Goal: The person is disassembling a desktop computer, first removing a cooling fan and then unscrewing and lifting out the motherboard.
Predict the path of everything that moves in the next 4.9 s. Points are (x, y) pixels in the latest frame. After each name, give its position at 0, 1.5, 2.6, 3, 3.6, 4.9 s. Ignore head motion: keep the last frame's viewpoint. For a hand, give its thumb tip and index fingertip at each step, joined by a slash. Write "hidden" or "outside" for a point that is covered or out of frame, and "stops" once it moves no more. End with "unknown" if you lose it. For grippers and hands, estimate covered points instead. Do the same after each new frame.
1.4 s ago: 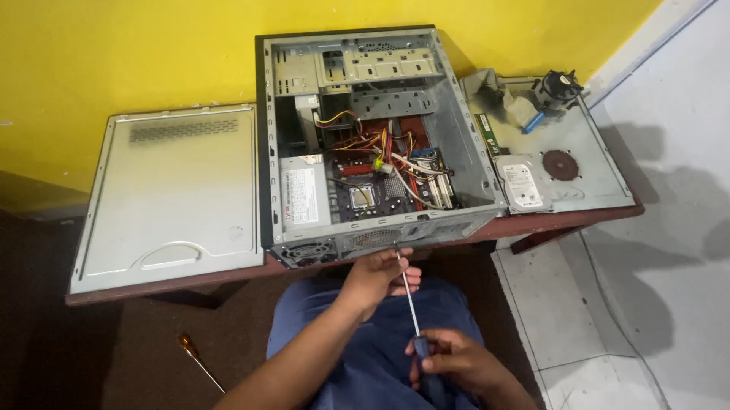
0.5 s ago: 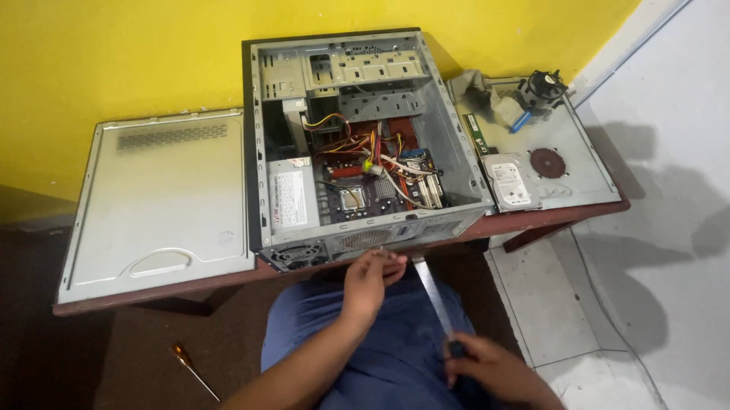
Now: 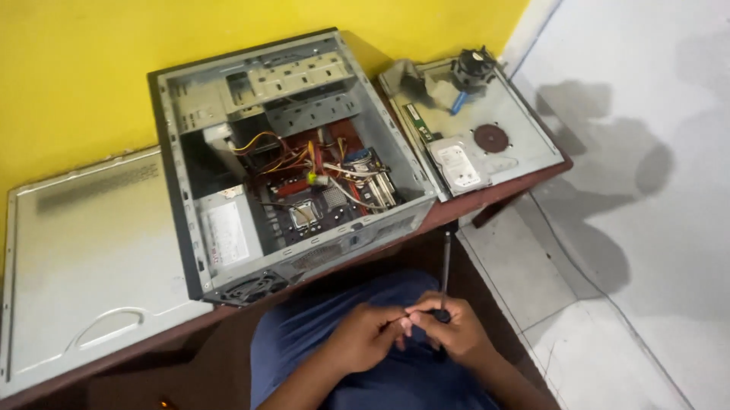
blue-handled screwdriver: (443, 307) (335, 353) (321, 369) (323, 370) (334, 376) (331, 380)
left hand: (403, 327)/(406, 337) (310, 282)/(324, 267) (290, 284)/(308, 272) (297, 289)/(313, 282) (301, 293)/(318, 274) (314, 303)/(318, 291)
right hand: (415, 318)/(408, 316) (337, 372)/(329, 372) (342, 385)/(305, 384) (335, 402)/(324, 383) outside/(335, 402) outside/(326, 407)

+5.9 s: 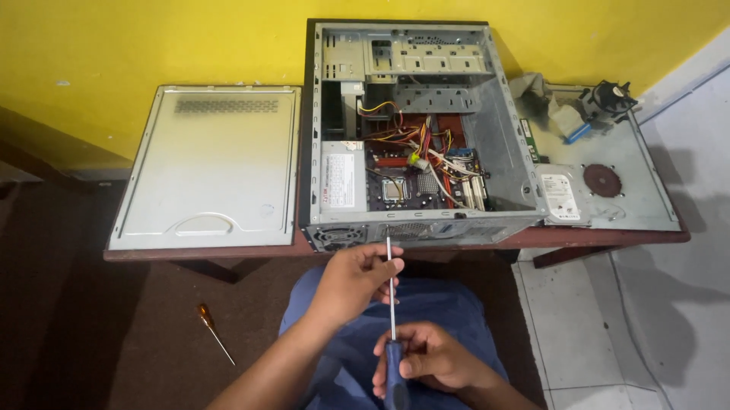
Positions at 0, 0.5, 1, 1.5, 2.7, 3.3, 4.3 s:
blue-handled screwdriver: (394, 339) (392, 338) (391, 336) (387, 334) (409, 319) hidden hidden
black square cooling fan: hidden hidden hidden (386, 199) (385, 182) (393, 184) (409, 182)
left hand: (396, 265)/(403, 256) (389, 255)/(405, 245) (394, 264)/(403, 252) (366, 219)/(363, 240) (375, 221)/(394, 192) (384, 214)/(394, 182) (390, 195)/(392, 171)
right hand: (400, 370)/(378, 351) (404, 361)/(374, 341) (400, 354)/(375, 337) (396, 340)/(371, 327) (408, 323)/(411, 313) (398, 233)/(397, 215) (525, 247)/(529, 244)

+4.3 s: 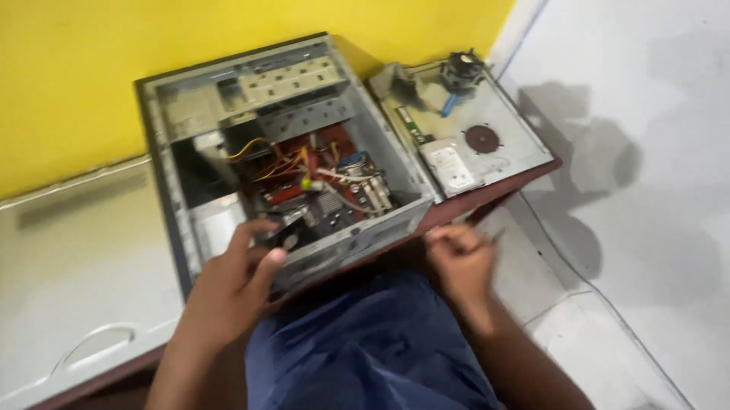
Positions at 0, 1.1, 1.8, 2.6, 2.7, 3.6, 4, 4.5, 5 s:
black square cooling fan: (290, 235) hidden (301, 177) (249, 182) (251, 189) (674, 16) (553, 118) (517, 162) (523, 162)
left hand: (275, 256)/(272, 228) (300, 262)/(306, 213) (307, 195)/(303, 121) (277, 202)/(243, 101) (280, 203)/(247, 104) (279, 241)/(221, 173) (249, 244)/(181, 203) (243, 246)/(180, 202) (242, 243)/(182, 203)
right hand: (431, 243)/(433, 239) (488, 161)/(495, 161) (501, 171)/(500, 162) (387, 158)/(395, 165) (407, 147)/(398, 150) outside (575, 104)/(570, 104) (535, 147)/(530, 150) (493, 165)/(475, 155)

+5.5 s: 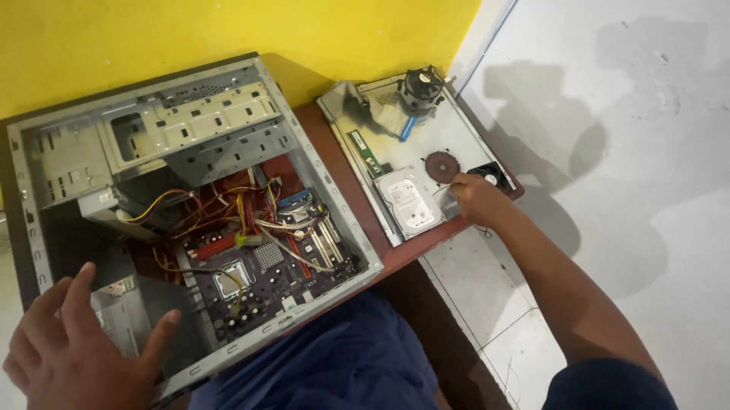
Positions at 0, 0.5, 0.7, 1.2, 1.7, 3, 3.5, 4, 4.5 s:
bundle of multicolored power cables: (240, 212) (240, 212) (240, 212) (240, 212) (240, 212) (240, 212) (240, 212) (240, 212) (225, 207)
left hand: (168, 315)/(79, 274) (165, 325)/(83, 280) (159, 326)/(83, 277) (159, 328)/(79, 280) (167, 320)/(83, 276) (179, 311)/(129, 269) (180, 316)/(126, 279) (177, 312)/(127, 271) (200, 271)/(225, 219)
right hand: (459, 197)/(450, 192) (462, 209)/(448, 200) (466, 214)/(458, 207) (483, 221)/(456, 210) (474, 217)/(458, 201) (446, 234)/(449, 222) (502, 227)/(503, 219) (371, 250)/(365, 230) (471, 184)/(487, 167)

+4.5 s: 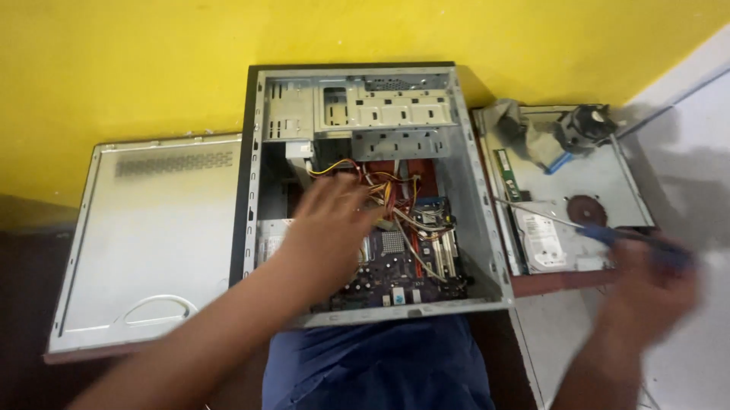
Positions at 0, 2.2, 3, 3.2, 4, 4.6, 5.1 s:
blue-handled screwdriver: (587, 230) hidden (564, 271) (467, 269) (365, 208) (346, 220) (382, 197)
bundle of multicolored power cables: (382, 191) (374, 185) (390, 202) (386, 214) (341, 180) (334, 177) (380, 206)
left hand: (346, 240)/(379, 202) (362, 178)/(360, 185) (374, 194)/(374, 189) (381, 208)/(383, 190) (351, 137)/(369, 165) (345, 134)/(364, 161) (365, 224)/(369, 217)

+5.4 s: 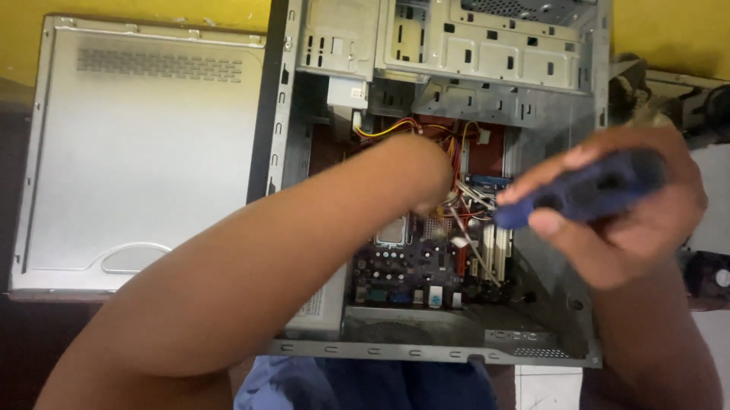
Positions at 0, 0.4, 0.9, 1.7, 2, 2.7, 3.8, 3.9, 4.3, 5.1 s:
blue-handled screwdriver: (525, 211) (458, 169) (424, 161) (399, 121) (432, 126) (399, 116) (425, 115) stops
bundle of multicolored power cables: (454, 165) (450, 135) (427, 139) (501, 281) outside stops
left hand: (407, 208)/(414, 202) (420, 120)/(414, 117) (410, 126)/(408, 130) outside (415, 184)/(427, 90) (408, 183)/(421, 115) (397, 167)/(413, 127) (397, 167)/(411, 126) (401, 170)/(411, 126) (396, 174)/(409, 120)
right hand: (540, 207)/(576, 158) (462, 179)/(505, 120) (419, 179)/(451, 127) (393, 148)/(382, 128) (455, 131)/(408, 111) (379, 156)/(381, 86) (406, 134)/(394, 71) (407, 136)/(401, 55) (402, 136)/(397, 77) (405, 122)/(410, 53)

